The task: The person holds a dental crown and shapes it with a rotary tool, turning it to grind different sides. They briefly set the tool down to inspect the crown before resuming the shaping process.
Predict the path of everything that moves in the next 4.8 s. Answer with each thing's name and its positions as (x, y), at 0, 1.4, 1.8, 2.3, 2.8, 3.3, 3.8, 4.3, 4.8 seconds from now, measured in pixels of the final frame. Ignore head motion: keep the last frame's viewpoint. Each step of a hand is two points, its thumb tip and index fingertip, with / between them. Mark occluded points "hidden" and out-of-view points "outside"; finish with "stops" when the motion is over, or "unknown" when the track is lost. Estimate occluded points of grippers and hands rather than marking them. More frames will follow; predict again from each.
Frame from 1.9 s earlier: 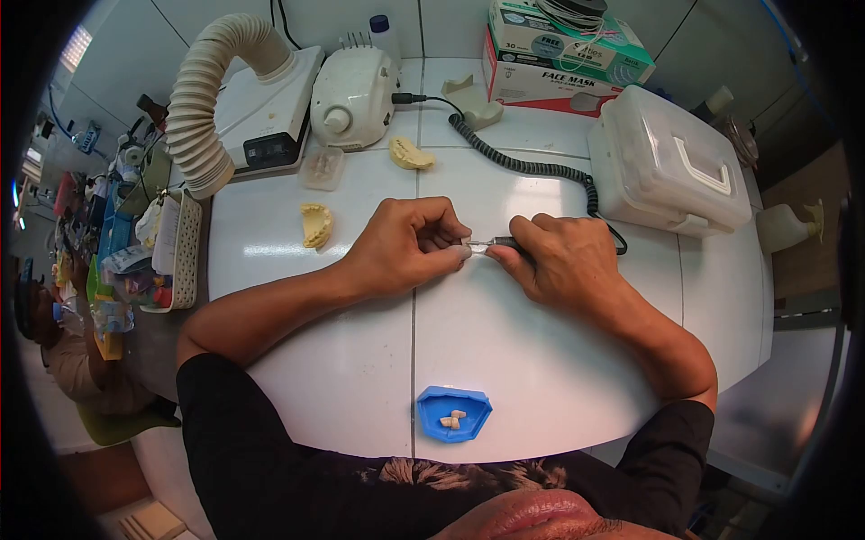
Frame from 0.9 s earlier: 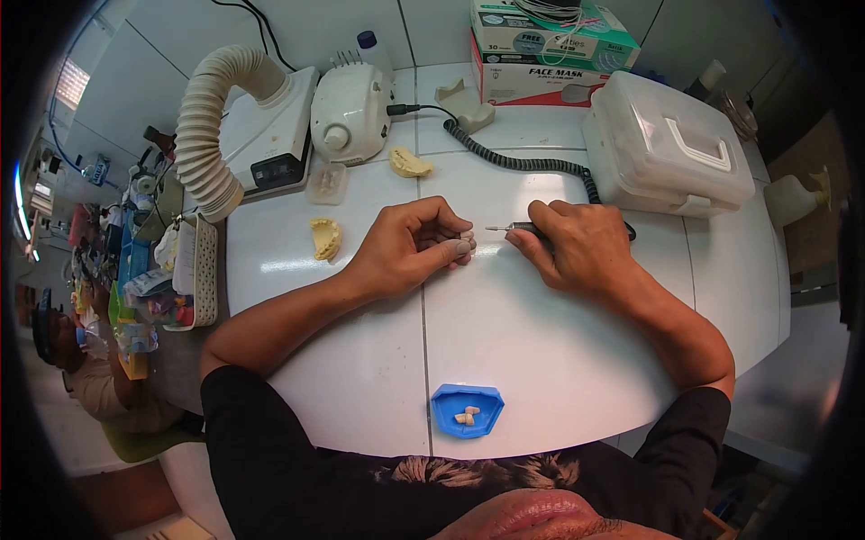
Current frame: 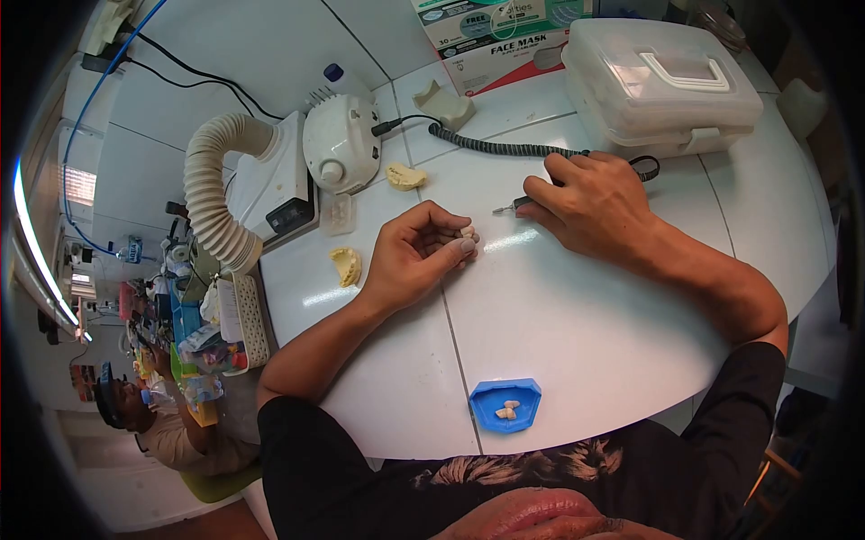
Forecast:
black corded rotary handpiece: (524, 204) (524, 217) (522, 221) (522, 224) (521, 225) (520, 226) stops
right hand: (526, 212)/(547, 196) (524, 229)/(539, 211) (517, 231)/(539, 215) (518, 235)/(538, 217) (519, 238)/(535, 219) (518, 238)/(535, 221) stops

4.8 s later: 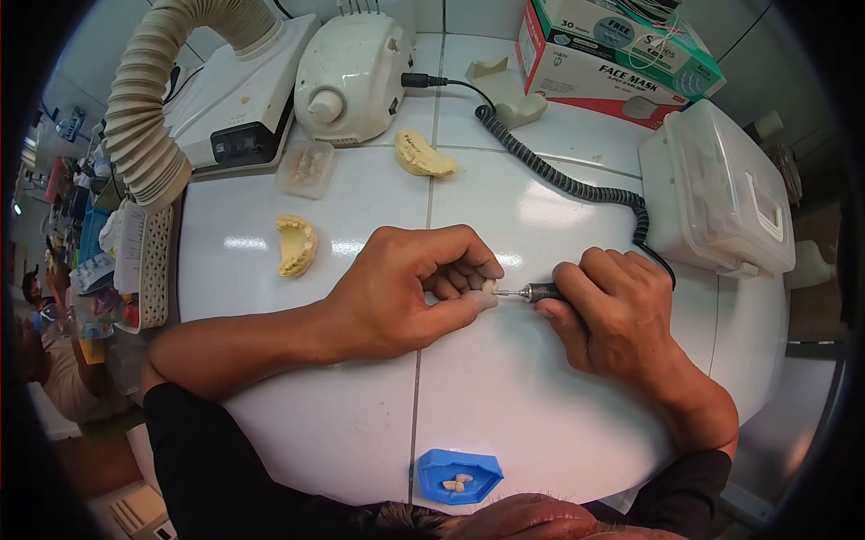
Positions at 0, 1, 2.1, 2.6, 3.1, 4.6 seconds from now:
black corded rotary handpiece: (545, 292) (556, 281) (575, 257) (575, 257) (575, 256) (546, 285)
small ivory dental crown: (488, 286) (489, 278) hidden (482, 255) (483, 251) (486, 284)
left hand: (481, 303)/(489, 278) (484, 296)/(488, 272) (446, 263)/(462, 251) (464, 271)/(465, 254) (465, 275)/(462, 261) (476, 304)/(489, 266)
right hand: (539, 303)/(570, 294) (552, 291)/(578, 285) (571, 266)/(593, 265) (571, 266)/(594, 267) (571, 264)/(594, 266) (538, 298)/(568, 289)

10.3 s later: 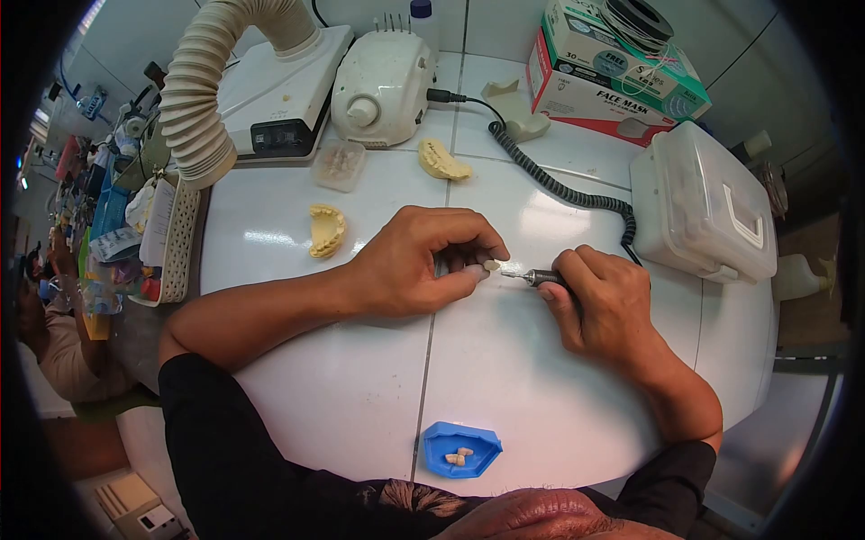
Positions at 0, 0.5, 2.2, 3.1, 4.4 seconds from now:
left hand: (474, 278)/(495, 260) (471, 277)/(492, 261) (479, 290)/(475, 275) stops

